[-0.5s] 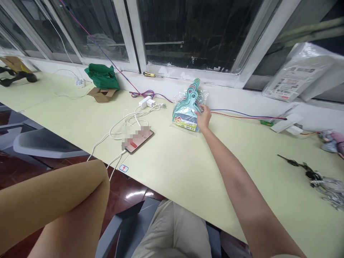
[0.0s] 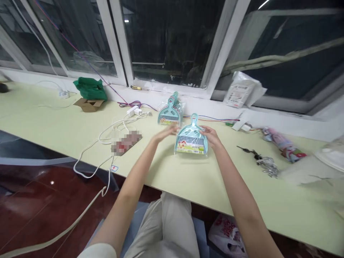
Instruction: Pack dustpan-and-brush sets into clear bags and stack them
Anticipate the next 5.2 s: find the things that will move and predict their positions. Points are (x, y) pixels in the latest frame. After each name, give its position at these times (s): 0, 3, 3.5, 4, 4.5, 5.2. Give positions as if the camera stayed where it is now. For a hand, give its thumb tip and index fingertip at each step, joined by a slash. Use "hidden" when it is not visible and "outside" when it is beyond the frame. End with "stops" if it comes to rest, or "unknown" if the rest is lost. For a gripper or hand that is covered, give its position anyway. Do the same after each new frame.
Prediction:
light blue dustpan: (191, 138) (208, 145) (214, 140) (197, 136) (202, 137) (208, 146)
light blue hand brush: (191, 137) (207, 143) (213, 139) (197, 136) (202, 137) (204, 146)
yellow printed label card: (191, 148) (213, 148) (217, 146) (228, 141) (236, 139) (236, 139)
clear plastic bag: (191, 143) (147, 137) stops
right hand: (198, 131)/(200, 127) (215, 147)/(219, 146) (218, 146)/(222, 144) (231, 140)/(224, 140) (203, 137)/(204, 136) (210, 139)/(209, 141)

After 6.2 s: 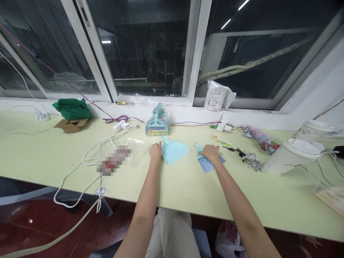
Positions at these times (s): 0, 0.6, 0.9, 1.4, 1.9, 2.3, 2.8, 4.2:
light blue dustpan: (174, 150) (192, 155) (192, 157) (183, 147) (179, 143) (180, 145) (183, 144) (189, 147)
light blue hand brush: (206, 158) (191, 157) (191, 158) (183, 147) (179, 143) (180, 146) (181, 143) (188, 145)
yellow printed label card: (221, 141) (221, 141) (221, 141) (221, 141) (196, 146) (198, 143) (186, 147) (192, 149)
clear plastic bag: (134, 151) (134, 151) (134, 151) (134, 151) (134, 151) (134, 151) (134, 151) (176, 142)
left hand: (161, 143)/(159, 147) (177, 150)/(181, 148) (178, 151)/(180, 152) (181, 146)/(180, 143) (176, 143)/(173, 142) (178, 144)/(176, 143) (184, 152)/(181, 144) (181, 145)/(181, 145)
right hand: (200, 152)/(204, 151) (185, 151)/(186, 150) (184, 152)/(184, 151) (192, 136)/(191, 135) (198, 145)/(198, 142) (198, 143)/(197, 138) (187, 149)/(193, 141) (192, 151)/(195, 147)

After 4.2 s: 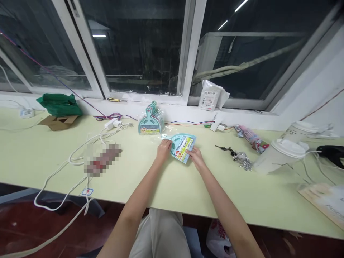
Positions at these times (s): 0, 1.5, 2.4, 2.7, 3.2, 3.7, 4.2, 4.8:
light blue dustpan: (182, 146) (186, 140) (189, 142) (188, 141) (190, 139) (189, 139) (181, 144) (182, 146)
light blue hand brush: (180, 145) (185, 139) (188, 140) (187, 140) (188, 137) (188, 137) (179, 142) (180, 143)
yellow printed label card: (184, 148) (187, 145) (190, 149) (189, 148) (191, 143) (189, 143) (179, 146) (181, 148)
clear plastic bag: (169, 142) (182, 141) (186, 142) (186, 142) (187, 140) (187, 140) (179, 146) (181, 147)
left hand: (173, 145)/(173, 145) (181, 145)/(177, 142) (184, 152)/(180, 143) (181, 151)/(177, 143) (182, 147)/(182, 143) (183, 146)/(181, 142) (173, 147)/(173, 144) (176, 151)/(175, 148)
right hand: (184, 150)/(187, 146) (191, 145)/(191, 145) (197, 141)/(191, 143) (196, 141)/(191, 142) (190, 147)/(193, 145) (190, 146)/(193, 145) (189, 160)/(187, 145) (191, 149)/(191, 150)

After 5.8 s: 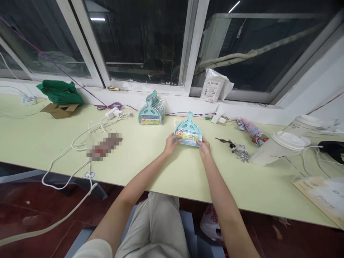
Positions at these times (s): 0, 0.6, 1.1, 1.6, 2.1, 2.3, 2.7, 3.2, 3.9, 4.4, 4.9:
light blue dustpan: (189, 133) (185, 117) (184, 109) stops
light blue hand brush: (189, 130) (185, 116) (184, 108) stops
yellow printed label card: (188, 136) (184, 121) (184, 114) stops
clear plastic bag: (189, 134) (185, 117) (184, 110) stops
light blue dustpan: (149, 114) (149, 114) (149, 114) (149, 114) (149, 116) (155, 118) (177, 122) (175, 127) (178, 136) (182, 133) (183, 134)
light blue hand brush: (149, 113) (149, 113) (149, 113) (149, 113) (149, 115) (155, 117) (176, 121) (175, 125) (177, 135) (181, 132) (182, 132)
yellow printed label card: (150, 121) (150, 121) (150, 121) (150, 121) (150, 123) (156, 125) (180, 129) (179, 132) (183, 138) (188, 136) (187, 136)
clear plastic bag: (149, 115) (149, 115) (149, 115) (149, 115) (150, 117) (155, 119) (176, 124) (176, 129) (172, 136) (146, 134) (112, 132)
left hand: (181, 140)/(182, 138) (175, 121)/(175, 118) (176, 112)/(174, 110) (162, 118)/(157, 113) (144, 122)/(138, 121) (150, 123)/(148, 119) (171, 128)/(170, 127) (174, 134)/(170, 132) (163, 131)/(163, 132) unknown
right hand: (196, 140)/(198, 135) (192, 122)/(195, 120) (191, 113)/(194, 110) (184, 122)/(184, 121) (180, 134)/(179, 133) (179, 136)/(177, 134) (181, 140)/(178, 140) (184, 136)/(183, 139) (182, 140)/(186, 138) (187, 140)/(189, 138) (186, 139)/(189, 137)

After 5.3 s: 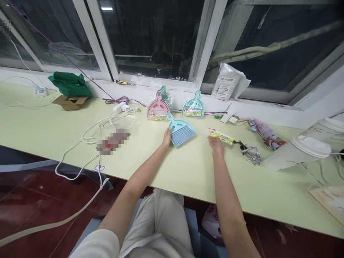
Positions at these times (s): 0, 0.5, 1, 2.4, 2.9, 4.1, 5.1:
light blue dustpan: (181, 132) (193, 137) (192, 140) (176, 139) (197, 145) (177, 130) (184, 131)
light blue hand brush: (181, 133) (193, 137) (191, 140) (206, 149) (196, 147) (177, 131) (183, 131)
yellow printed label card: (220, 136) (231, 146) (231, 146) (231, 146) (231, 146) (211, 138) (187, 134)
left hand: (173, 126)/(174, 128) (189, 137)/(190, 130) (186, 135)/(191, 129) (165, 134)/(165, 135) (184, 143)/(186, 140) (174, 131)/(169, 129) (180, 131)/(177, 130)
right hand: (214, 135)/(212, 137) (192, 135)/(193, 133) (195, 133)/(196, 135) (203, 142)/(205, 141) (191, 142)/(191, 141) (210, 144)/(202, 139) (184, 138)/(183, 133)

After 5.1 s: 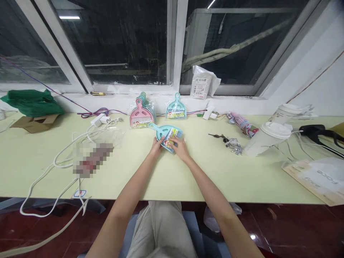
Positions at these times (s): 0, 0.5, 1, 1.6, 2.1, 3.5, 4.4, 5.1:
light blue dustpan: (168, 136) (169, 136) (172, 136) (165, 143) (171, 138) (182, 130) (181, 130) (184, 129)
light blue hand brush: (167, 135) (168, 135) (171, 135) (164, 142) (170, 136) (181, 129) (182, 127) (183, 127)
yellow printed label card: (171, 138) (173, 140) (177, 139) (171, 144) (174, 140) (185, 133) stops
clear plastic bag: (105, 140) (105, 140) (105, 144) (135, 142) (157, 136) (174, 129) (177, 129) (177, 128)
left hand: (165, 136)/(162, 136) (169, 142)/(163, 135) (114, 140)/(112, 135) (138, 137)/(139, 137) (165, 137)/(162, 130) (174, 132)/(175, 132) (182, 133)/(188, 126) (172, 128)/(164, 125)
right hand: (170, 143)/(168, 138) (172, 142)/(174, 138) (175, 142)/(178, 139) (171, 147)/(172, 142) (172, 143)/(176, 140) (181, 137)/(184, 135) (181, 137)/(183, 133) (185, 135)/(188, 133)

